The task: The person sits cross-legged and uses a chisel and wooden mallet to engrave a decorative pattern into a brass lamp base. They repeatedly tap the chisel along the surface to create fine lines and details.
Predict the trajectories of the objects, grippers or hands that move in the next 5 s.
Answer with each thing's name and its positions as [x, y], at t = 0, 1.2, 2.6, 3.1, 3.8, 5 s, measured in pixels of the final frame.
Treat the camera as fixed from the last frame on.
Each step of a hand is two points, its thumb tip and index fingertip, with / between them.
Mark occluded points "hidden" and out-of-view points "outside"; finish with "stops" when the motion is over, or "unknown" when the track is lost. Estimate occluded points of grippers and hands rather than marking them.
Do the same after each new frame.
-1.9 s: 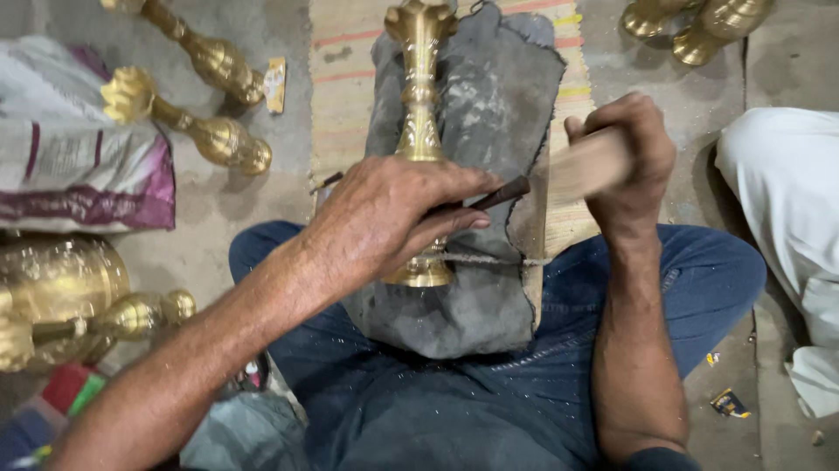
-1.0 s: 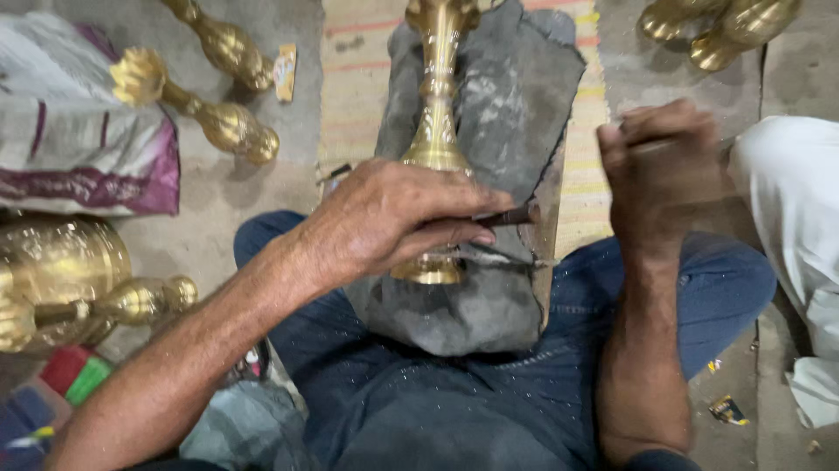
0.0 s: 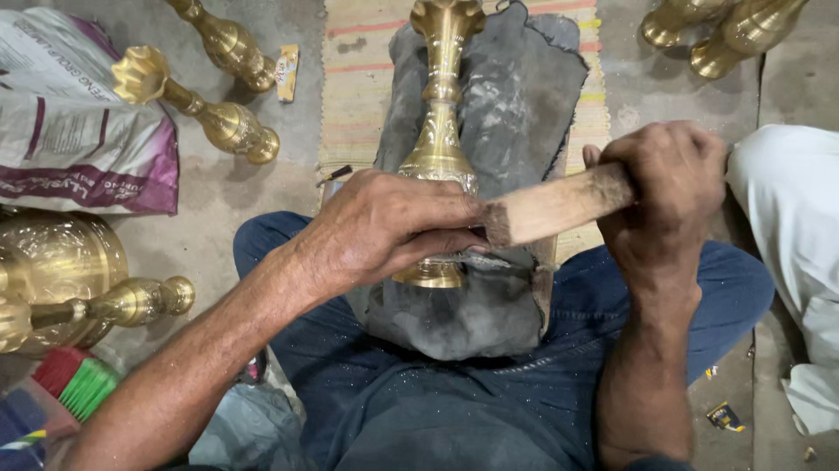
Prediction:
dark metal chisel: [475, 225] [390, 92] [522, 161] [520, 173] [524, 175] [499, 131]
wooden stick mallet: [590, 196] [501, 131] [706, 162] [690, 178] [666, 198] [625, 123]
left hand: [471, 250]/[486, 221] [409, 111]/[403, 81] [503, 188]/[539, 152] [498, 200]/[532, 166] [502, 199]/[537, 165] [485, 157]/[506, 115]
right hand: [574, 147]/[616, 138] [479, 185]/[495, 136] [624, 158]/[647, 166] [618, 173]/[648, 171] [618, 178]/[645, 174] [613, 147]/[654, 129]

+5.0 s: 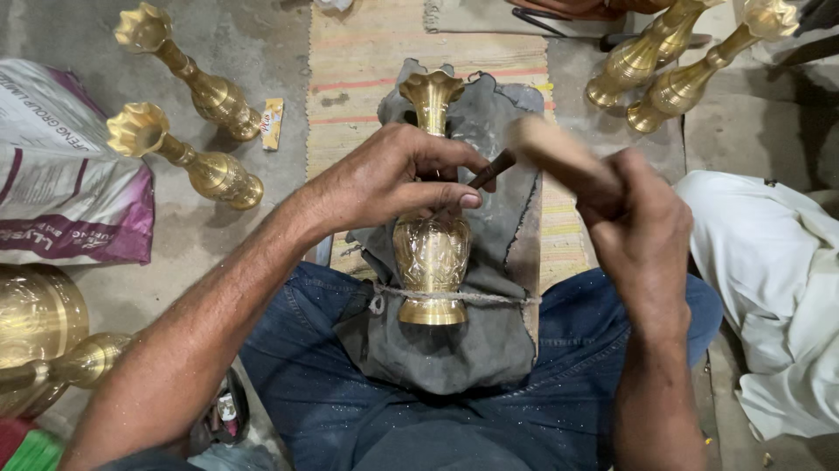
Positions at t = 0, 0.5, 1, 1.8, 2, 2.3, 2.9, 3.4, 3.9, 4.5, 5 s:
dark metal chisel: [480, 179] [470, 171] [453, 162] [438, 161] [436, 160] [433, 160] [424, 163] [420, 164] [416, 170] [419, 173] [420, 176]
wooden stick mallet: [583, 173] [607, 126] [565, 108] [520, 61] [520, 92] [543, 55] [514, 92] [504, 62] [515, 56] [494, 87] [487, 65]
left hand: [470, 203]/[484, 165] [464, 196]/[471, 161] [454, 184]/[458, 154] [447, 175]/[450, 154] [445, 176]/[449, 154] [443, 175]/[448, 156] [435, 174]/[439, 156] [431, 176]/[435, 159] [426, 182]/[428, 162] [428, 194]/[427, 163] [428, 197]/[429, 162]
right hand: [575, 192]/[608, 177] [567, 178]/[589, 153] [550, 150]/[558, 110] [538, 114]/[566, 93] [533, 123]/[547, 97] [535, 114]/[547, 91] [540, 115]/[533, 77] [532, 108]/[561, 88] [516, 119]/[537, 91] [525, 94]/[524, 59] [534, 101]/[557, 72]

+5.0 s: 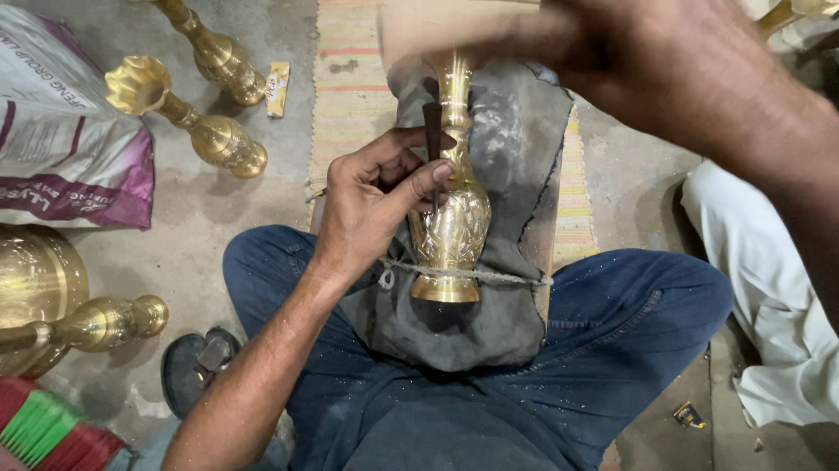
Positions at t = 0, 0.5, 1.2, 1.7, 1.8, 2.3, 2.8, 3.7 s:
dark metal chisel: [434, 149] [433, 154] [432, 158] [430, 170] [424, 174] [427, 172] [426, 176] [423, 200]
wooden stick mallet: [511, 31] [559, 29] [537, 35] [508, 94] [527, 41] [565, 42] [506, 86] [497, 125]
left hand: [441, 172]/[444, 134] [442, 175]/[443, 148] [439, 183]/[441, 152] [437, 194]/[433, 155] [436, 195]/[434, 159] [436, 195]/[437, 163] [436, 199]/[436, 167] [429, 221]/[432, 194]
right hand: [558, 73]/[586, 43] [558, 87]/[578, 55] [562, 92]/[578, 62] [547, 102]/[562, 56] [541, 101]/[551, 43] [544, 97]/[557, 70] [557, 107]/[570, 70] [536, 131]/[543, 81]

